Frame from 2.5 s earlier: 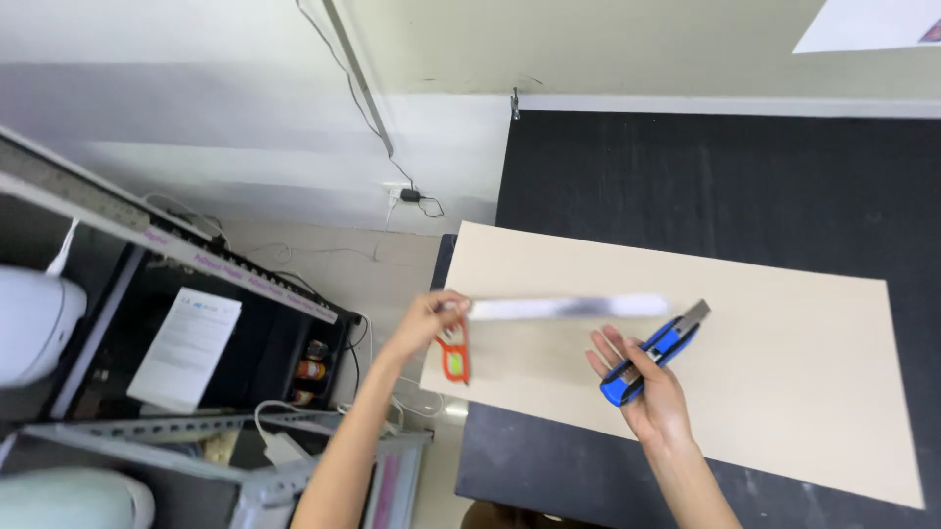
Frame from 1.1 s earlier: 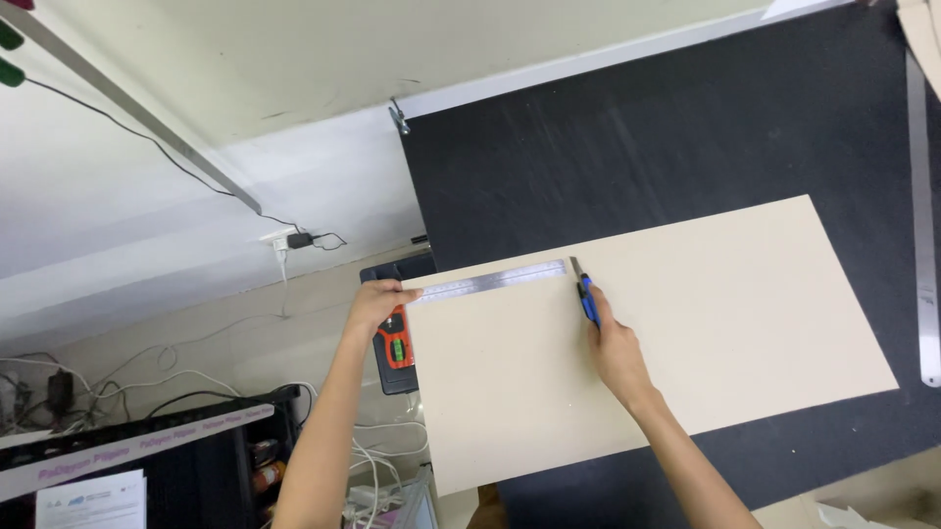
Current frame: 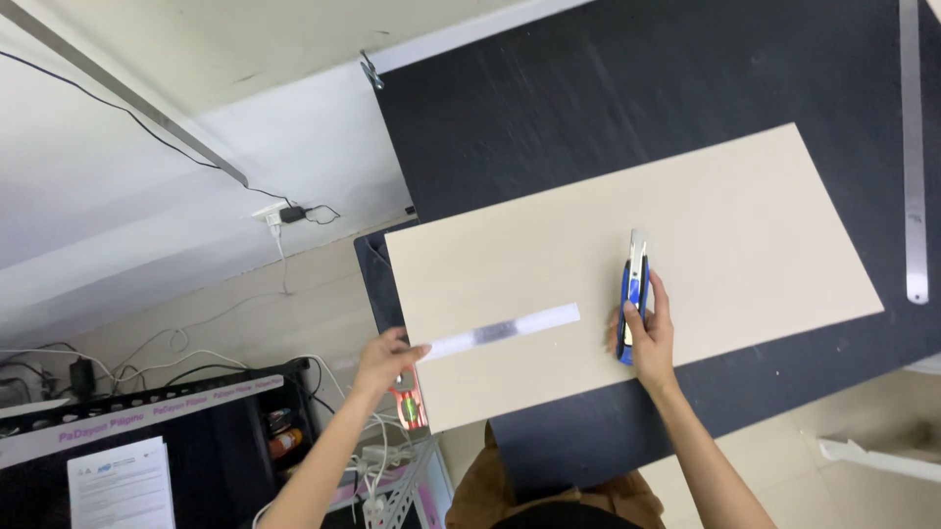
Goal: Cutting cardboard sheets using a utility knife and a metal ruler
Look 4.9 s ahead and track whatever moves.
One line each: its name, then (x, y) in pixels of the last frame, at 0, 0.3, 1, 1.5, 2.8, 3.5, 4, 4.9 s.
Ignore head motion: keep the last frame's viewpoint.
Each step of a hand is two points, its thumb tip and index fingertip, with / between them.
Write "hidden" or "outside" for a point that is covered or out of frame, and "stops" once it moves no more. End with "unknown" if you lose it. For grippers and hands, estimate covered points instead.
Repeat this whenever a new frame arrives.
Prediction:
combination square with orange head: (456, 347) (467, 377) (469, 370) (464, 366) (399, 343) (434, 280) (433, 264) (434, 266)
blue utility knife: (634, 297) (635, 305) (613, 386) (706, 372) (801, 141) (637, 243) (636, 252) (560, 254)
beige cardboard sheet: (625, 279) (625, 279) (625, 279) (610, 274) (732, 306) (626, 284) (614, 297) (614, 297)
left hand: (430, 351)/(412, 333) (437, 385)/(423, 366) (437, 369)/(421, 372) (437, 368)/(419, 375) (362, 352)/(362, 353) (405, 285)/(386, 269) (404, 269)/(397, 265) (401, 272)/(394, 266)
right hand: (630, 304)/(649, 271) (634, 313)/(651, 283) (634, 425)/(619, 375) (670, 360)/(686, 358) (788, 174)/(790, 173) (610, 245)/(618, 248) (616, 256)/(624, 260) (574, 276)/(560, 240)

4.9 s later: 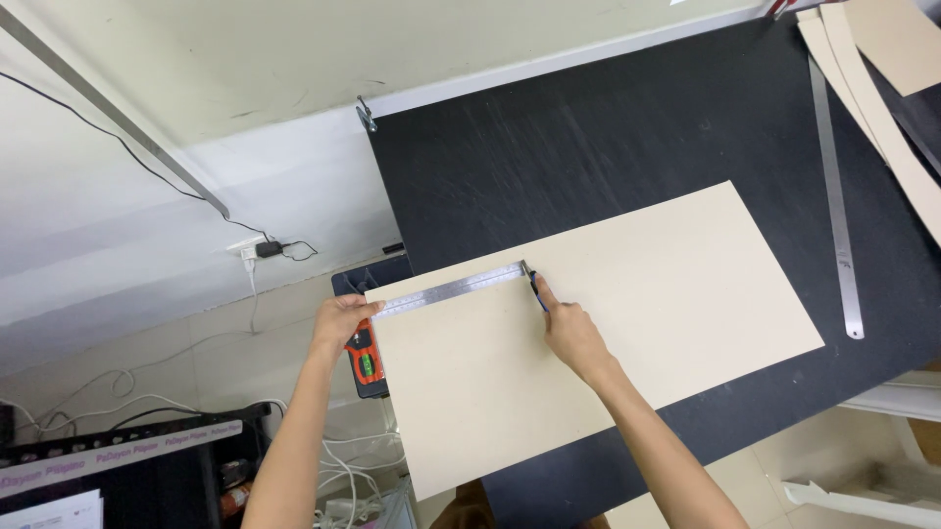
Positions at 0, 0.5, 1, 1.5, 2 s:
combination square with orange head: (415, 303) (411, 306) (443, 441) (451, 456) (450, 451)
blue utility knife: (538, 291) (585, 325) (611, 362) (593, 441) (590, 446)
left hand: (382, 308)/(374, 302) (384, 312)/(375, 305) (410, 443)/(387, 427) (414, 456)/(407, 450) (412, 454)/(404, 462)
right hand: (552, 313)/(539, 278) (579, 339)/(581, 302) (605, 367)/(627, 330) (600, 475)/(600, 427) (604, 487)/(593, 432)

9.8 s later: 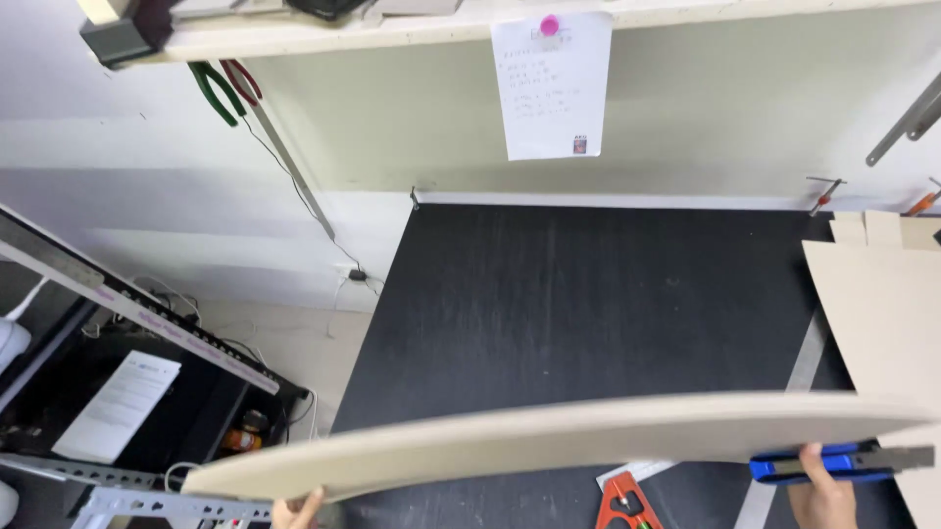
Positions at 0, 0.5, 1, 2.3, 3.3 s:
combination square with orange head: (629, 485) (629, 485) (629, 485) (629, 485) (656, 481)
blue utility knife: (838, 463) (791, 358) (766, 359) (743, 357) (764, 526)
stack of beige cardboard sheets: (566, 438) (548, 366) (537, 343) (589, 258) (607, 237)
long steel ruler: (798, 382) (798, 382) (798, 382) (798, 382) (772, 421)
left hand: (320, 483)/(308, 467) (329, 412)/(319, 397) (367, 357)/(352, 354) (448, 293)/(431, 290) (648, 503)/(624, 480)
right hand: (808, 443)/(808, 429) (767, 345)/(779, 330) (737, 338)/(746, 339) (734, 362)/(749, 369) (738, 500)/(741, 503)

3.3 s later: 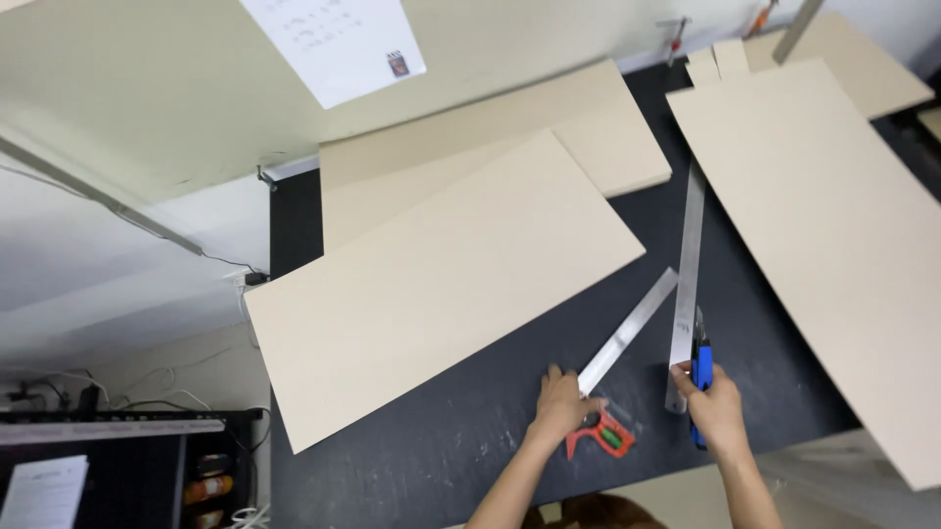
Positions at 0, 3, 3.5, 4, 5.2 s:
combination square with orange head: (606, 375) (275, 379) (275, 375) (284, 377) (284, 380)
blue utility knife: (701, 373) (187, 419) (187, 419) (187, 419) (335, 381)
long steel ruler: (687, 279) hidden hidden hidden (457, 360)
left hand: (603, 402)/(577, 390) (260, 383)/(263, 368) (261, 379)/(264, 368) (266, 385)/(267, 367) (258, 389)/(255, 368)
right hand: (676, 367)/(679, 367) (10, 104)/(6, 60) unknown

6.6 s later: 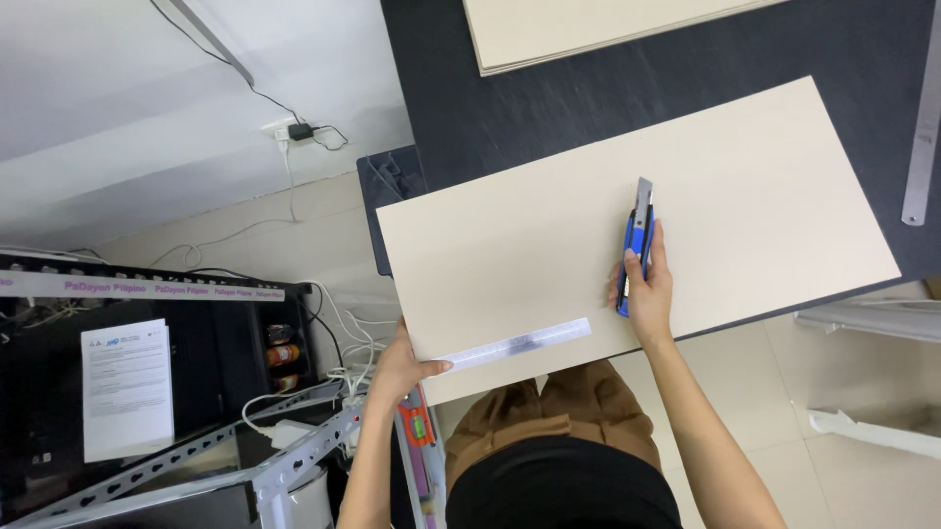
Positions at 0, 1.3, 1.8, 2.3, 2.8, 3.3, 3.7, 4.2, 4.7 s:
combination square with orange head: (478, 357) (471, 358) (495, 354) (385, 266) (409, 270) (423, 241) (434, 240) (439, 240) (431, 213)
blue utility knife: (637, 247) (706, 348) (911, 396) (707, 238) (546, 113) (639, 163) (571, 193) (553, 204) (615, 234)
beige cardboard sheet: (632, 242) (620, 257) (805, 217) (716, 228) (642, 237) (629, 236) (613, 235) stops
left hand: (457, 366)/(409, 316) (447, 361)/(424, 328) (459, 359)/(451, 333) (361, 305)/(364, 293) (382, 299)/(380, 284) (403, 261)/(377, 229) (413, 254)/(391, 222) (416, 249)/(388, 218) (405, 223)/(379, 193)
right hand: (630, 254)/(655, 222) (669, 317)/(673, 335) (831, 341)/(860, 374) unknown

